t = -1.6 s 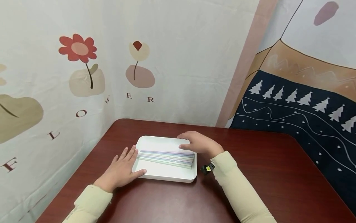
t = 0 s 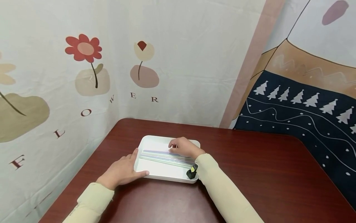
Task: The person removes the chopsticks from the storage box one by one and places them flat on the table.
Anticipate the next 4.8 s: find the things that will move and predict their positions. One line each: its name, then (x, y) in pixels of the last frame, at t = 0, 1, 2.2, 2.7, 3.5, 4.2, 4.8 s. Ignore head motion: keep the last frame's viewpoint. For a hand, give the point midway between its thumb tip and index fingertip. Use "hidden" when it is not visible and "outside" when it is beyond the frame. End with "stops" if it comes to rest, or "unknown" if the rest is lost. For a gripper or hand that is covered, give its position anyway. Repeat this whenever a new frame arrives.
pink chopstick: (170, 152) (170, 152) (171, 150) (171, 150) (170, 149) (172, 142) (190, 138)
right hand: (164, 150) (164, 153) (165, 152) (164, 152) (164, 151) (166, 143) (185, 140)

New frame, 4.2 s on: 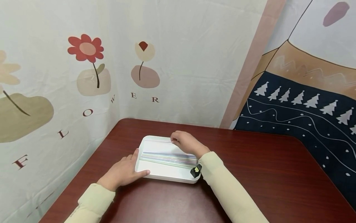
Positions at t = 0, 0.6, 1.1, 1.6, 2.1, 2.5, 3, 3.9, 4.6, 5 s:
pink chopstick: (173, 142) (191, 138) (215, 138) (229, 142) (234, 144) stops
right hand: (167, 143) (186, 140) (210, 140) (224, 143) (229, 145) (230, 146) (229, 146) (200, 139) (169, 145) (164, 151)

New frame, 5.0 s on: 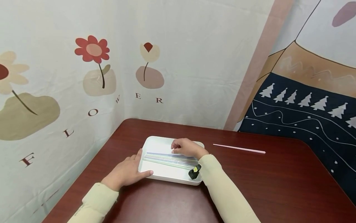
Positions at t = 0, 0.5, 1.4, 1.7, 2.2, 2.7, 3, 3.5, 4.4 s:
purple chopstick: (174, 155) (173, 154) (174, 153) (174, 153) (174, 153) (173, 150) (172, 148) (182, 142) (227, 146)
right hand: (167, 151) (166, 154) (167, 154) (167, 154) (167, 155) (167, 151) (166, 149) (177, 144) (221, 146)

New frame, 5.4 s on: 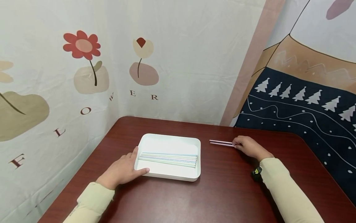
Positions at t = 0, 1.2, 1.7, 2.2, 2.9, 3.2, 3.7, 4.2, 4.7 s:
right hand: (230, 147) (229, 148) (227, 146) (213, 141) (184, 139) (172, 141) (165, 148) (165, 152) (166, 153)

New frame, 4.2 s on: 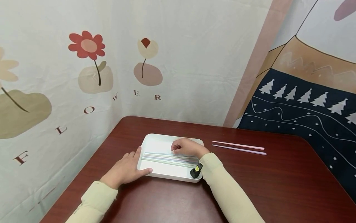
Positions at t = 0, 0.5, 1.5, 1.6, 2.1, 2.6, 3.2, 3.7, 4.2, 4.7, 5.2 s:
light blue chopstick: (172, 154) (173, 153) (173, 151) (173, 151) (175, 146) (181, 140) (208, 141) (231, 144) (244, 151) (242, 153) (241, 154)
right hand: (168, 153) (168, 154) (168, 153) (169, 152) (170, 147) (176, 142) (202, 142) (226, 145) (239, 152) (238, 154) (237, 155)

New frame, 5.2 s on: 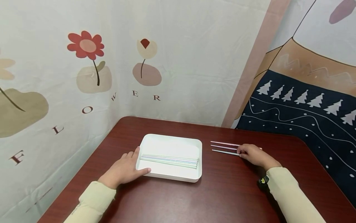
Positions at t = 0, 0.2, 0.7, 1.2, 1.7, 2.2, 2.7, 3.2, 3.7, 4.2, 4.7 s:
right hand: (235, 156) (234, 156) (234, 156) (231, 152) (212, 146) (193, 146) (175, 145) (165, 151) (164, 154) stops

